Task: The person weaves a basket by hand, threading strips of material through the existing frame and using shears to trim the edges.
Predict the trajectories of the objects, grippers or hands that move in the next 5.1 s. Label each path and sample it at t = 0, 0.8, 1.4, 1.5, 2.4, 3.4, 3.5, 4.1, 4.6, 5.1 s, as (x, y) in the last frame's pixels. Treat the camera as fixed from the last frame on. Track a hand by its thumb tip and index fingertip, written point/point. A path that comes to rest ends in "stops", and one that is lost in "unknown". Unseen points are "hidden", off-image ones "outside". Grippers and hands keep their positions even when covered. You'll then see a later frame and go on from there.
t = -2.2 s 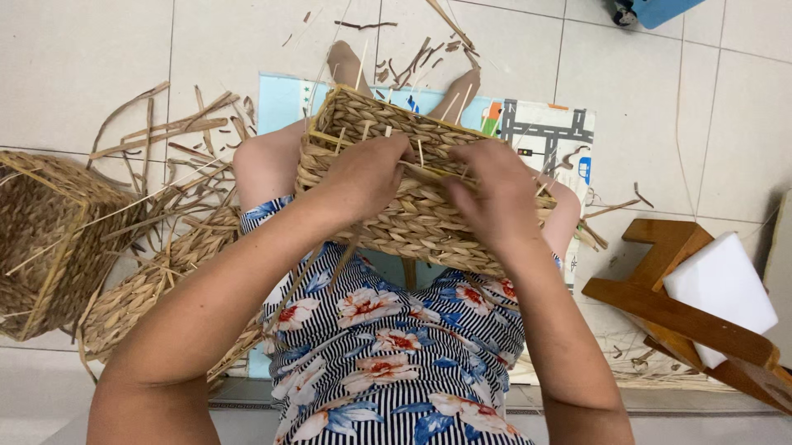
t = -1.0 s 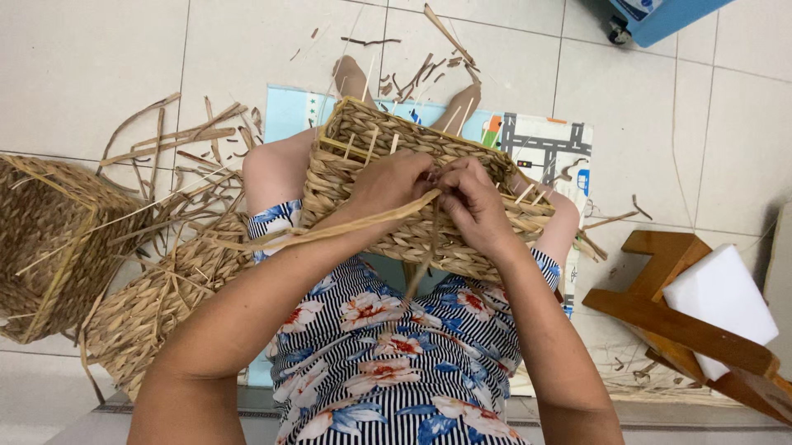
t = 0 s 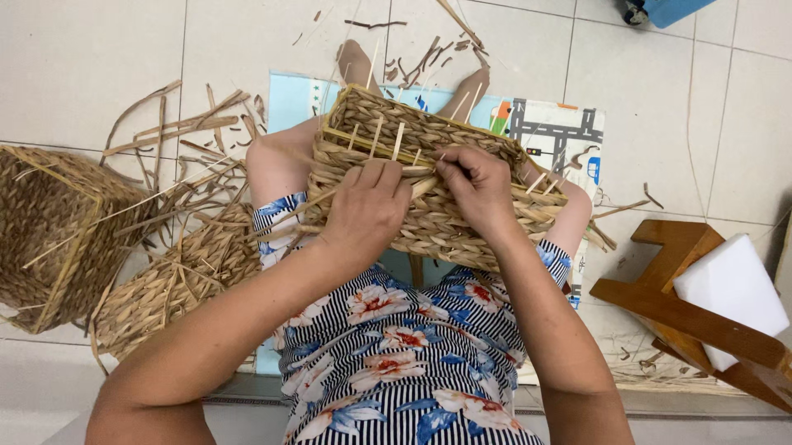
bunch of straw weaving strands: (418, 185) (391, 158) (404, 161) (382, 172) (382, 156) (399, 189) (400, 191) (357, 185) (380, 168) (367, 148)
left hand: (395, 204)/(398, 189) (343, 131)/(338, 98) (381, 193)/(386, 173) (391, 212)/(402, 183) (405, 168)/(409, 134) (384, 164)/(388, 156) (380, 165)/(386, 159) (388, 195)/(392, 176) (379, 174)/(371, 164) (384, 186)/(396, 161)
right hand: (442, 164)/(439, 155) (421, 169)/(427, 162) (431, 163)/(439, 163) (430, 163)/(437, 164) (433, 174)/(434, 171) (424, 171)/(427, 166) (425, 169)/(428, 164) (423, 160)/(428, 155) (400, 176)/(403, 163) (415, 165)/(423, 160)

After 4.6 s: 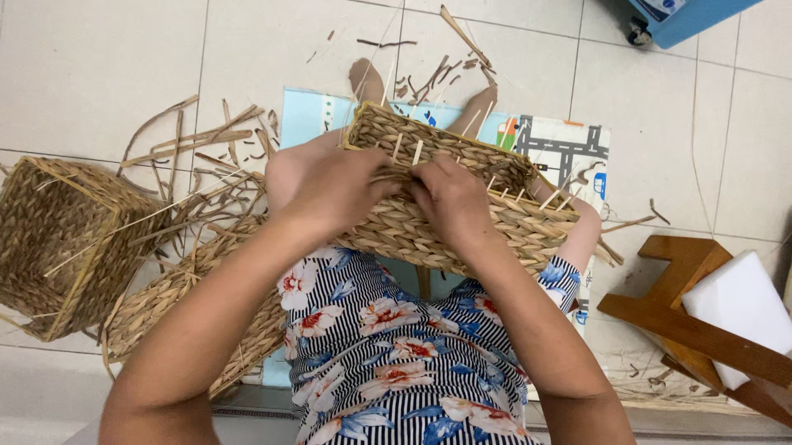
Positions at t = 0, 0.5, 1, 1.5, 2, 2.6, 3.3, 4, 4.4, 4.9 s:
bunch of straw weaving strands: (394, 177) (381, 157) (375, 169) (396, 176) (399, 175) (370, 156) (354, 156) (326, 160) (283, 158) (357, 157)
left hand: (393, 183)/(384, 173) (398, 195)/(409, 170) (420, 203)/(414, 194) (379, 175)/(384, 166) (376, 196)/(384, 176) (326, 140)/(320, 145) (398, 188)/(393, 187) (373, 200)/(376, 172) (362, 179)/(369, 157) (340, 152)/(328, 139)
right hand: (412, 185)/(416, 172) (426, 175)/(435, 170) (417, 178)/(423, 168) (421, 170)/(418, 162) (423, 163)/(420, 152) (399, 169)/(407, 162) (406, 165)/(410, 159) (412, 158)/(408, 149) (409, 154)/(405, 145) (382, 166)/(385, 159)

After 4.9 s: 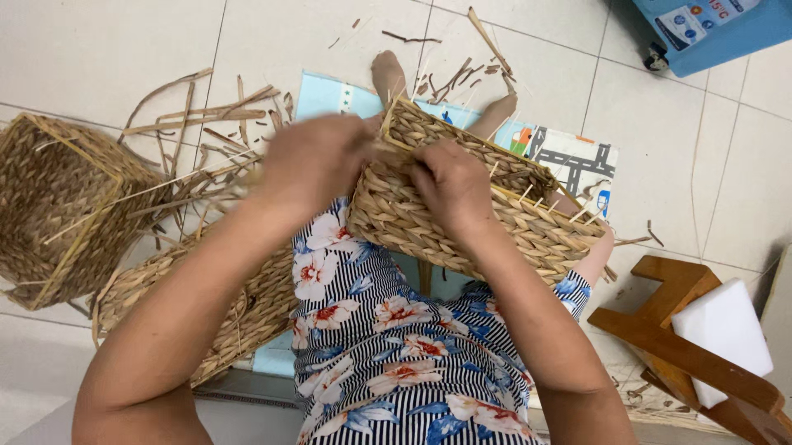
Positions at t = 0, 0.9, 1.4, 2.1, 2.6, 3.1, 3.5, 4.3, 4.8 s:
partly woven rectangular basket: (468, 195) (475, 198) (476, 203) (478, 201) (478, 200) (483, 204) (483, 201) (482, 202) (487, 207)
bunch of straw weaving strands: (386, 155) (392, 164) (381, 186) (406, 148) (411, 142) (361, 145) (420, 162) (379, 121) (372, 137)
left hand: (372, 148)/(360, 134) (367, 181)/(383, 148) (422, 162)/(421, 159) (386, 158)/(385, 152) (392, 154)/(396, 144) (309, 129)/(310, 118) (394, 189)/(387, 175) (395, 181)/(393, 170) (409, 161)/(411, 156)
right hand: (409, 166)/(413, 159) (432, 164)/(440, 164) (439, 176)/(433, 165) (431, 155)/(430, 146) (436, 152)/(433, 145) (408, 165)/(415, 158) (409, 155)/(421, 152) (414, 153)/(420, 149) (419, 170)/(429, 153)

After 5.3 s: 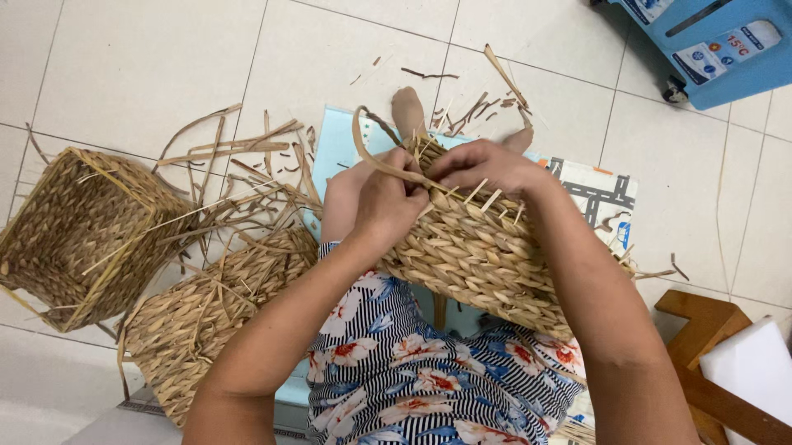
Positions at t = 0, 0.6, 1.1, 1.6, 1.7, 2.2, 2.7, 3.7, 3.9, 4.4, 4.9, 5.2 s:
partly woven rectangular basket: (495, 241) (497, 241) (496, 241) (493, 238) (493, 238) (490, 234) (484, 228) (491, 230) (487, 231) (490, 233) stops
bunch of straw weaving strands: (386, 168) (368, 225) (364, 231) (386, 217) (390, 219) (411, 189) (400, 181) (335, 169) (320, 161) (336, 165) (394, 179) (404, 177)
left hand: (422, 191)/(412, 179) (421, 202)/(419, 188) (407, 183)/(406, 177) (391, 171)/(389, 169) (390, 181)/(392, 167) (383, 169)/(387, 166) (356, 157)/(356, 151) (239, 146)/(253, 144) (218, 133)/(223, 120) (181, 136)/(203, 130) (380, 211)/(389, 197) (389, 174)/(396, 172)
right hand: (446, 185)/(432, 176) (434, 195)/(425, 189) (420, 192)/(411, 197) (444, 169)/(436, 160) (456, 179)/(438, 166) (447, 273)/(440, 238) (527, 233)/(511, 246) (478, 229)/(472, 222) (436, 221)/(434, 203) (428, 194)/(423, 166) (436, 195)/(422, 171) (420, 189)/(412, 170)

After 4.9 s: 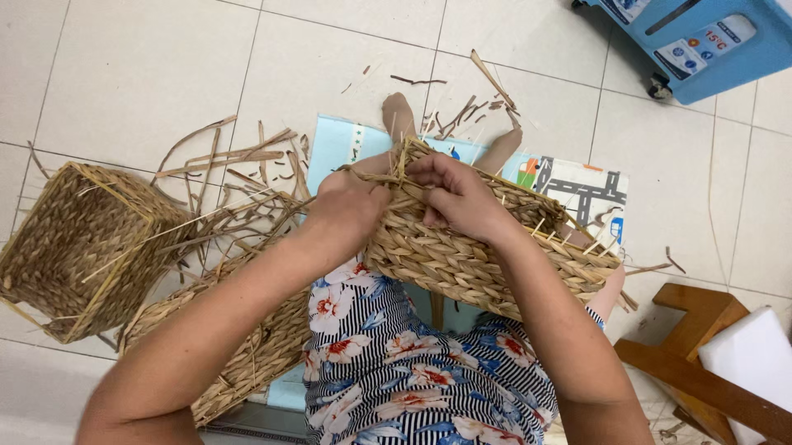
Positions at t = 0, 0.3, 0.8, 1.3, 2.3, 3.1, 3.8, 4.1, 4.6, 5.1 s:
partly woven rectangular basket: (483, 232) (482, 231) (483, 236) (478, 238) (470, 246) (481, 235) (490, 235) (497, 232) (511, 243) hidden
bunch of straw weaving strands: (384, 179) (393, 177) (362, 158) (503, 301) (490, 307) (489, 311) (494, 324) (489, 324) (456, 349) hidden
left hand: (372, 211)/(381, 198) (378, 175)/(386, 172) (377, 200)/(376, 181) (393, 211)/(399, 208) (429, 247)/(390, 207) (199, 286)/(198, 280) (283, 255)/(277, 259) (258, 294)/(258, 291) (306, 195)/(306, 193) (354, 199)/(348, 197)
right hand: (425, 194)/(411, 170) (408, 188)/(401, 170) (398, 186)/(410, 182) (543, 260)/(540, 253) (555, 285)/(556, 279) (602, 282)/(602, 280) (611, 283)/(613, 285) (615, 287)/(615, 288) (619, 282)/(620, 282) unknown

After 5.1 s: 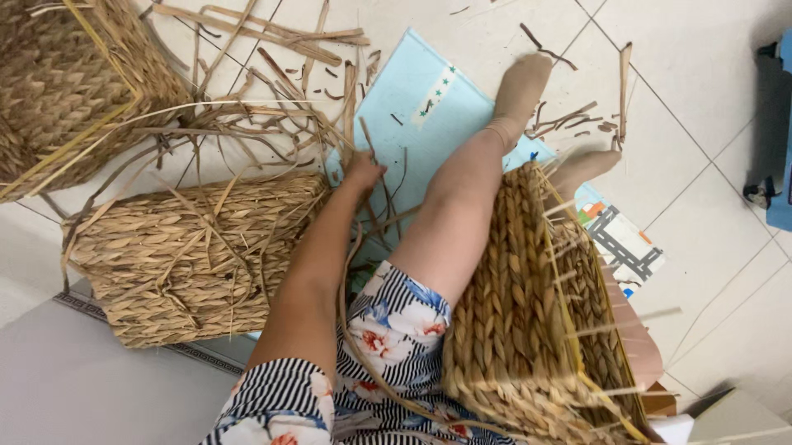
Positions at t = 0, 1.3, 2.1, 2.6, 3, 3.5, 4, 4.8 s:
partly woven rectangular basket: hidden (604, 415) (600, 418) outside (596, 426) (583, 418) (576, 397) (586, 409)
long dried straw strip: (349, 117) outside outside outside (604, 423) outside outside (546, 406)
left hand: (386, 163)/(379, 155) outside outside/(672, 443) outside outside outside outside outside

